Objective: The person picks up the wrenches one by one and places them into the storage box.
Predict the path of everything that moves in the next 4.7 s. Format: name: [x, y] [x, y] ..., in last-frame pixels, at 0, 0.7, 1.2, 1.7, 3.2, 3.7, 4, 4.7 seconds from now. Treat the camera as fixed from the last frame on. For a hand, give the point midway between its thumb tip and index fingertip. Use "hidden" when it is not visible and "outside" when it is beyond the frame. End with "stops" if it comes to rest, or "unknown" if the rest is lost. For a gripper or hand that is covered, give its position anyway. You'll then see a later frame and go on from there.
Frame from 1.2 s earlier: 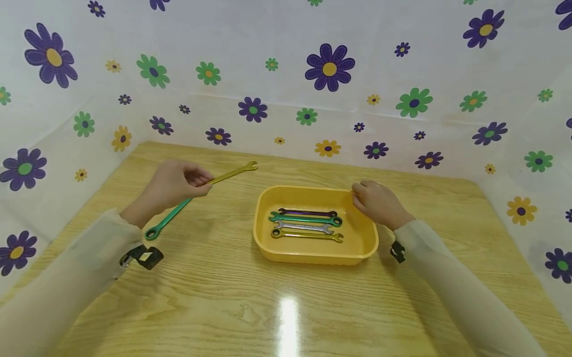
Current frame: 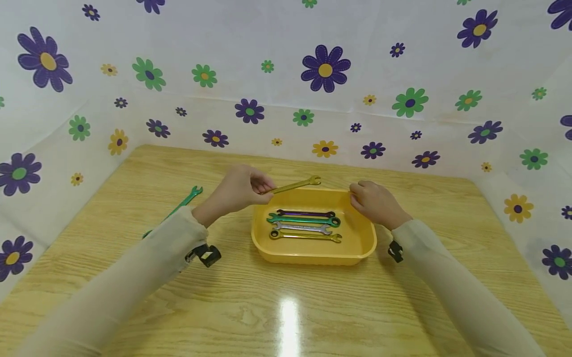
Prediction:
gold combination wrench: [283, 188] [309, 208] [317, 225] [317, 234] [314, 244] stops
left hand: [265, 193] [290, 211] [299, 224] [300, 233] [296, 240] stops

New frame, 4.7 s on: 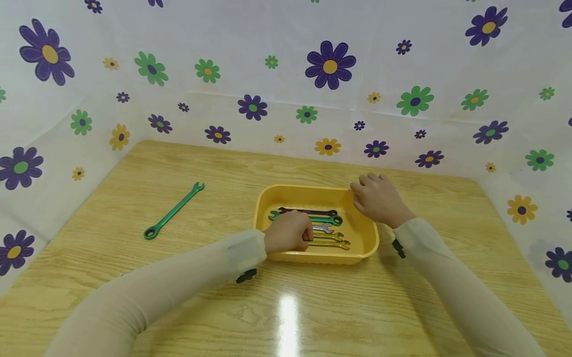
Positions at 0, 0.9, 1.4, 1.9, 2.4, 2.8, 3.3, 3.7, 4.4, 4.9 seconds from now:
left hand: [298, 239] [303, 243] [304, 226] [287, 190] [245, 171] [219, 173] [189, 177] [179, 187] [174, 198] [174, 205]

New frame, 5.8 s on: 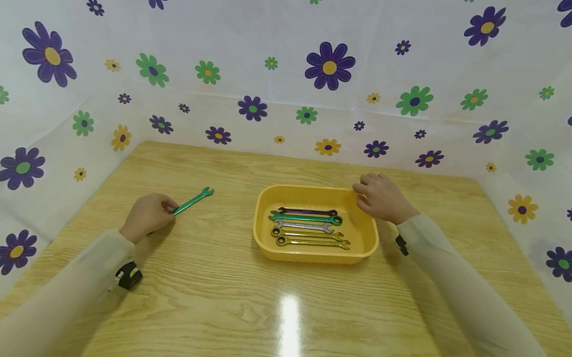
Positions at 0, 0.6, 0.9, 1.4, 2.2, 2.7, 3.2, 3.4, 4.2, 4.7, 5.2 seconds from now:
large green combination wrench: [179, 210] [178, 210] [178, 211] [178, 212] [178, 211] [178, 210] [179, 212] [181, 211] [194, 199] [216, 194] [254, 198]
left hand: [176, 212] [175, 212] [175, 213] [175, 214] [175, 214] [175, 213] [175, 214] [177, 213] [188, 202] [208, 199] [241, 201]

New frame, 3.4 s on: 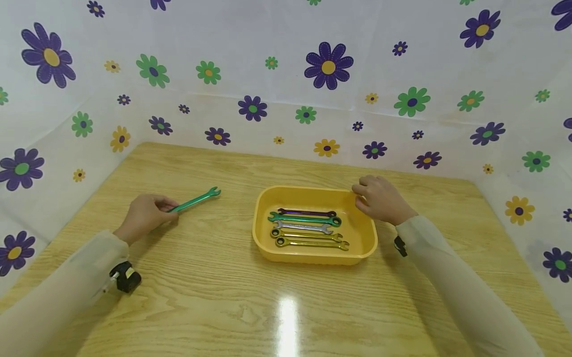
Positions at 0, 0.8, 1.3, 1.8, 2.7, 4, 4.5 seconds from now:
large green combination wrench: [181, 207] [193, 195] [215, 191] [252, 195] [301, 218] [316, 229] [313, 237]
left hand: [177, 210] [187, 199] [207, 196] [239, 198] [285, 220] [299, 228] [299, 237]

